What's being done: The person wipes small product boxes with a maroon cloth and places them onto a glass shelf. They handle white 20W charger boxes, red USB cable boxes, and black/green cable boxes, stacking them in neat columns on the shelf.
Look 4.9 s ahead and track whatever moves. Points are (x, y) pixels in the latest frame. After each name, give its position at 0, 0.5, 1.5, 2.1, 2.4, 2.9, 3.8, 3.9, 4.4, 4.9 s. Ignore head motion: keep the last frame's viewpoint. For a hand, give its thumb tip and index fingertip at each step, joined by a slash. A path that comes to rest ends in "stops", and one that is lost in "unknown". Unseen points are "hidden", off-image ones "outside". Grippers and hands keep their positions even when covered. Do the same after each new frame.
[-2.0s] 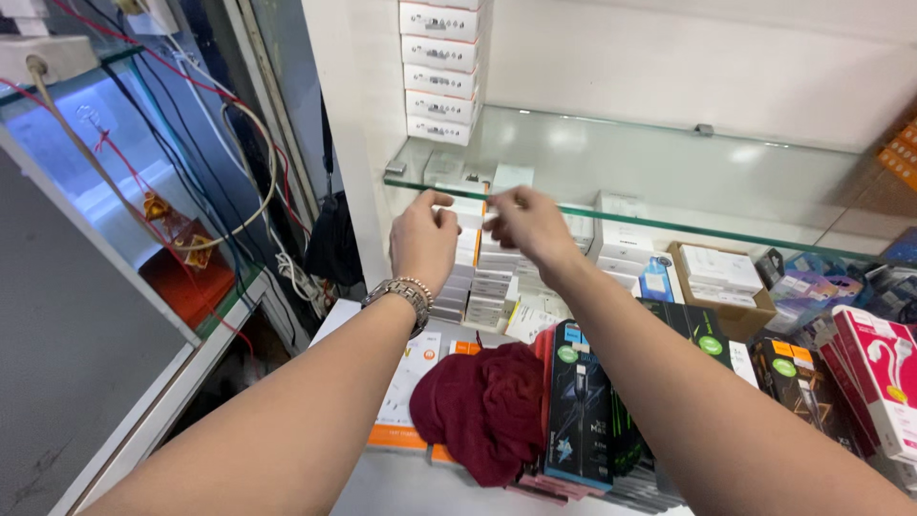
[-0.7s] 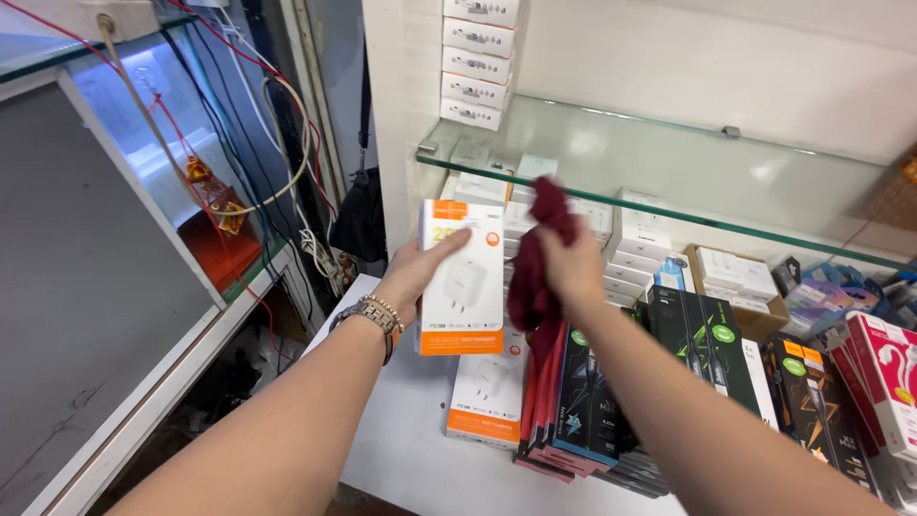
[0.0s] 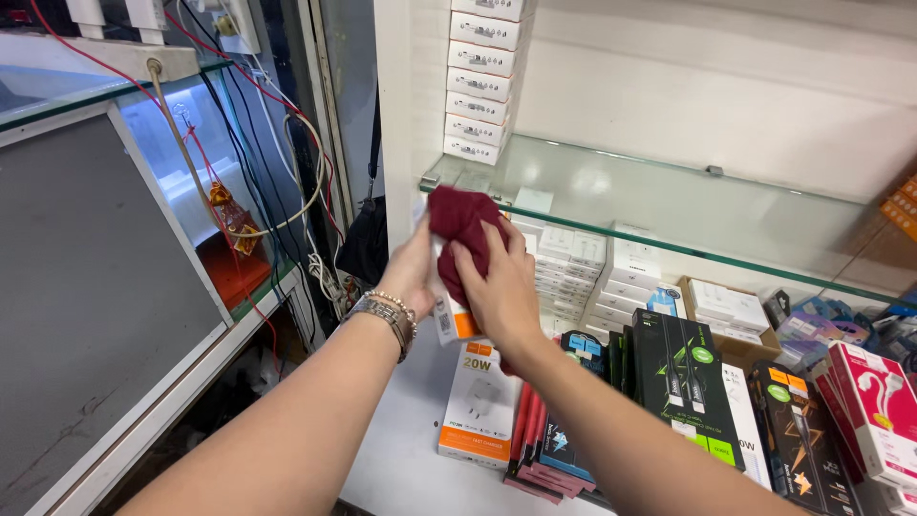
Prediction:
maroon cloth: (463, 232) (491, 389) stops
white and orange 20W charger box: (451, 287) (453, 213) (458, 99) (465, 100) (466, 95) (466, 97) (463, 102) (463, 100) (457, 110) (457, 110)
left hand: (433, 202)/(453, 220) (438, 171)/(432, 171) (474, 165)/(455, 161) (470, 150)/(456, 143) (472, 147)/(442, 112) (467, 153)/(438, 118) (460, 183)/(469, 198) (463, 183)/(471, 199) (481, 184)/(477, 213) (465, 279)/(457, 289)
right hand: (459, 253)/(482, 227) (501, 248)/(506, 239) (483, 140)/(514, 129) (490, 149)/(512, 141) (490, 141)/(510, 138) (490, 144)/(510, 139) (490, 132)/(507, 134) (486, 132)/(508, 131) (520, 156)/(508, 180) (471, 349)/(489, 302)

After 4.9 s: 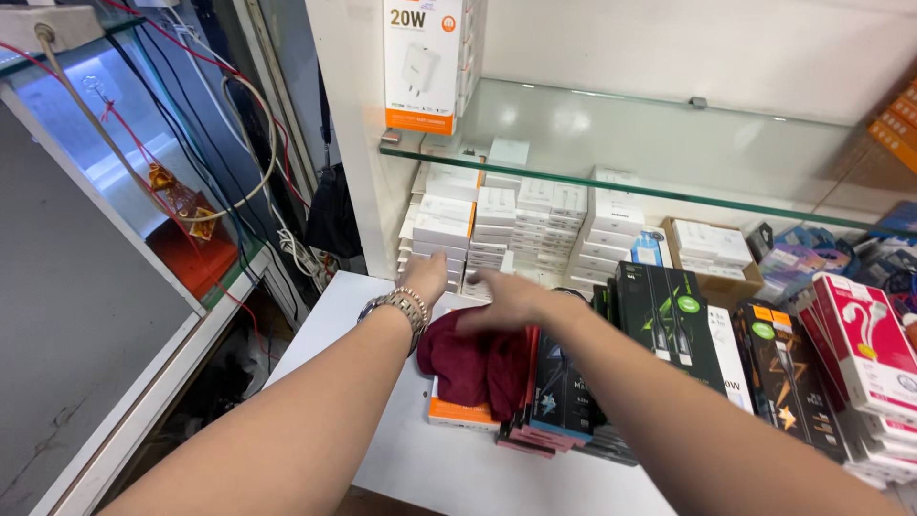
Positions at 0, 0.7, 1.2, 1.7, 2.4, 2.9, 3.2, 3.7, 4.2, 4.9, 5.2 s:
maroon cloth: (477, 361) (470, 346) (450, 262) (447, 225) (388, 267) (468, 303) (463, 370) stops
white and orange 20W charger box: (458, 404) (451, 405) (426, 325) (374, 308) (316, 285) (360, 261) (409, 257) (516, 37) outside outside outside
left hand: (440, 254)/(433, 264) (429, 325)/(443, 358) (404, 222)/(447, 243) (419, 266)/(406, 233) (303, 250)/(322, 259) (305, 235)/(331, 233) (388, 198)/(371, 203) (454, 83)/(422, 52) outside outside (405, 67)/(369, 20)
right hand: (456, 333)/(469, 277) (467, 387)/(476, 344) (415, 283)/(454, 260) (432, 181)/(451, 186) (370, 302)/(399, 261) (449, 292)/(480, 281) (470, 238)/(449, 254) (529, 109)/(519, 92) outside outside (446, 87)/(459, 80)

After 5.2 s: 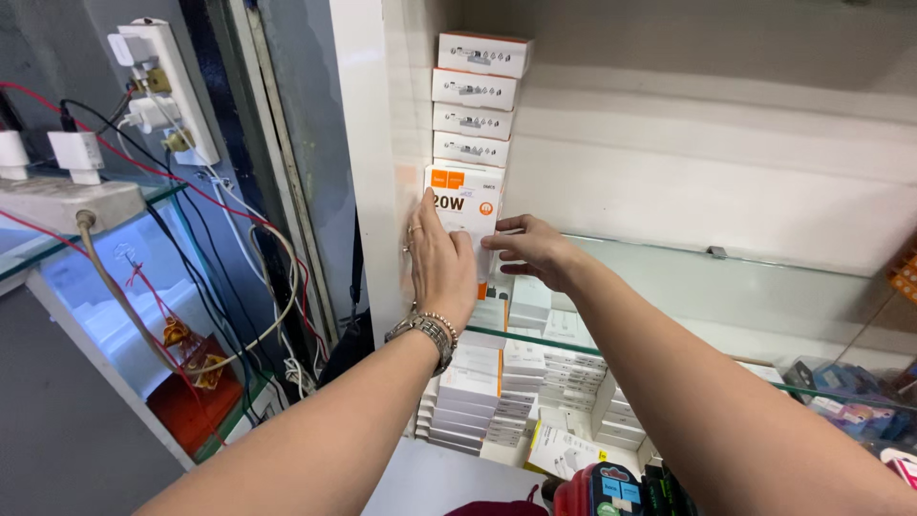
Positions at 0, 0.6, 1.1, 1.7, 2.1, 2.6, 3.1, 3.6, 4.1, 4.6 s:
white and orange 20W charger box: (466, 226) (469, 237) (443, 225) (436, 230) (437, 233) (454, 225) (471, 244) (467, 216) (477, 253) (477, 253)
left hand: (456, 230)/(425, 190) (462, 258)/(429, 236) (460, 316)/(440, 261) (458, 309)/(431, 268) (451, 302)/(412, 257) (471, 261)/(433, 248) (465, 247)/(430, 228) (475, 256)/(449, 219) (491, 181)/(471, 126) (501, 123)/(479, 61)
right hand: (488, 238)/(498, 229) (482, 234)/(493, 214) (454, 248)/(459, 223) (459, 258)/(458, 232) (469, 239)/(469, 226) (469, 216)/(455, 222) (497, 242)/(495, 229) (477, 237)/(505, 230) (532, 169)/(528, 176) (522, 47)/(528, 56)

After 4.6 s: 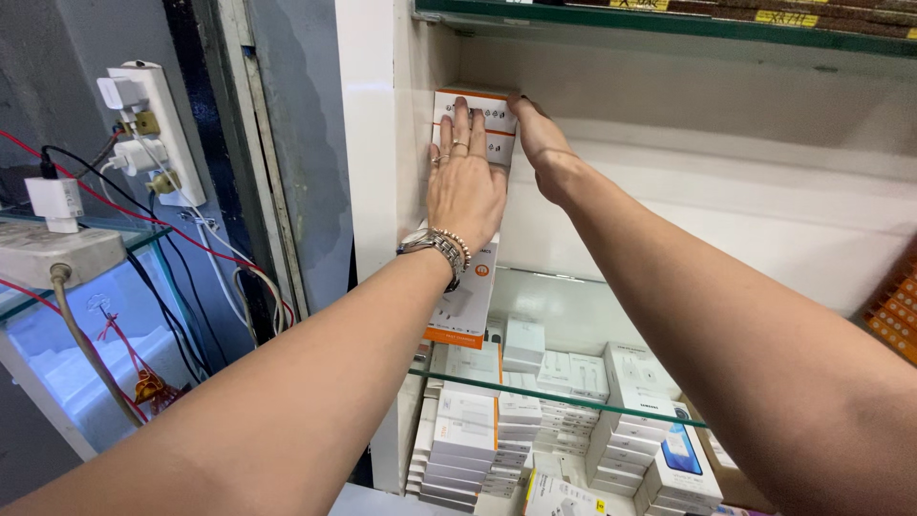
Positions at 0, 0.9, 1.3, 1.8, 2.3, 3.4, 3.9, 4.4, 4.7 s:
white and orange 20W charger box: (466, 291) (449, 265) (453, 265) (462, 271) stops
left hand: (494, 166)/(472, 107) (454, 360)/(461, 353) (460, 363)/(467, 357) (548, 360)/(543, 374) (604, 430)/(596, 430) (480, 498)/(497, 510) (579, 454)/(600, 471) (715, 484)/(694, 484) (650, 503)/(640, 501)
right hand: (514, 94)/(518, 101) (473, 290)/(476, 280) (468, 299)/(488, 277) (560, 341)/(551, 352) (649, 436)/(634, 421) outside/(513, 509) outside/(708, 486) outside outside

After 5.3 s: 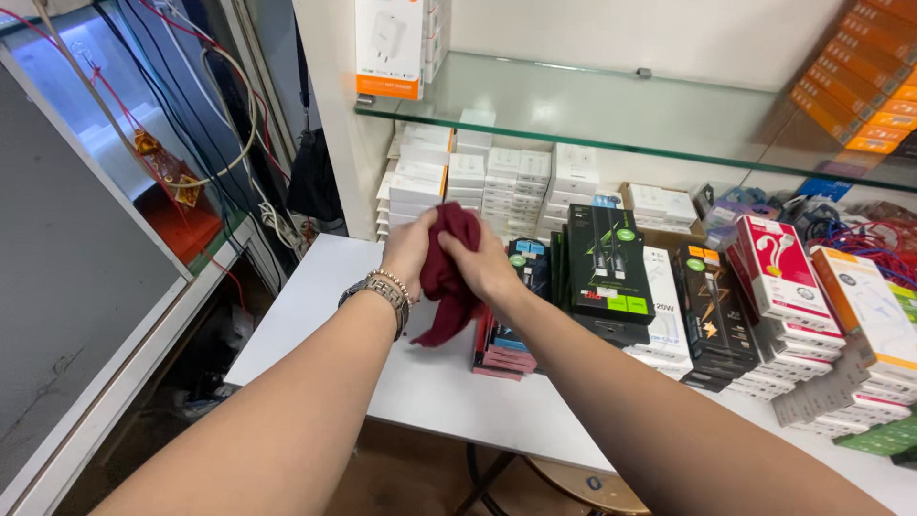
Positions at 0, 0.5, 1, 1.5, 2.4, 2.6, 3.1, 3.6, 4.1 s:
maroon cloth: (449, 272) (409, 303) (409, 303) (409, 303) (407, 344) (421, 340) (455, 262) (461, 219) (426, 260)
black and blue cable box: (524, 280) (508, 287) (505, 289) (506, 287) (364, 263) (353, 264) (399, 271) (393, 223) (352, 208)
left hand: (427, 214)/(428, 223) (479, 275)/(477, 292) (507, 277)/(509, 298) (511, 277)/(506, 300) (362, 235)/(383, 240) (328, 225)/(371, 240) (390, 210)/(436, 243) (370, 162)/(424, 206) (305, 173)/(352, 179)
right hand: (449, 237)/(466, 215) (494, 313)/(515, 283) (498, 313)/(523, 279) (497, 319)/(526, 277) (397, 368)/(409, 294) (411, 351)/(414, 301) (432, 195)/(446, 190) (459, 156)/(453, 160) (412, 244)/(418, 238)

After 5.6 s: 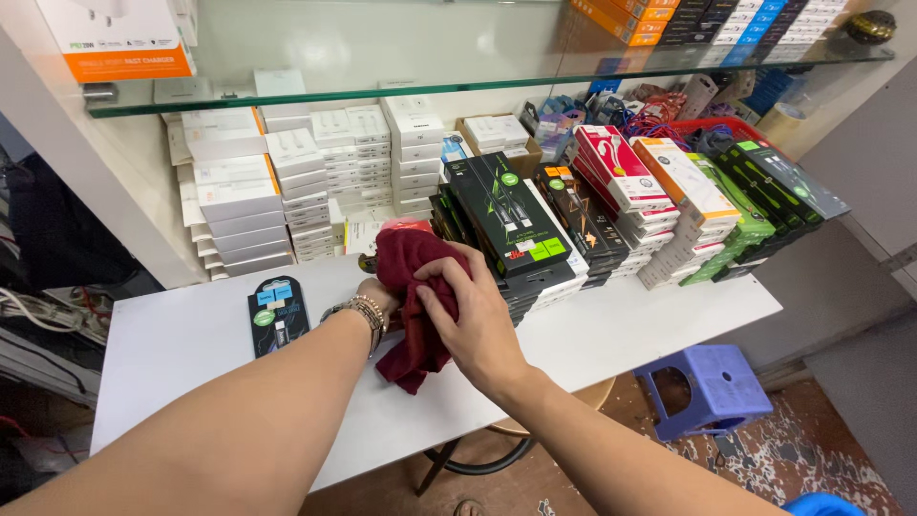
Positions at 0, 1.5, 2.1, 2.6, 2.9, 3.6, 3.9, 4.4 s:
maroon cloth: (413, 294) (361, 259) (363, 264) (370, 348) stops
red USB cable box: (405, 229) (122, 296) (138, 295) (179, 257) (213, 37) outside outside outside
left hand: (420, 272)/(428, 266) (267, 254)/(262, 223) (205, 246)/(227, 239) (257, 186)/(267, 183) (247, 73)/(216, 59) (288, 85)/(236, 30) (284, 82)/(234, 44) (281, 79)/(257, 39)
right hand: (420, 292)/(424, 278) (312, 193)/(307, 164) (321, 325)/(328, 287) (332, 247)/(327, 215) (345, 103)/(339, 78) (256, 44)/(257, 28) (260, 51)/(255, 27) (278, 20)/(275, 2)

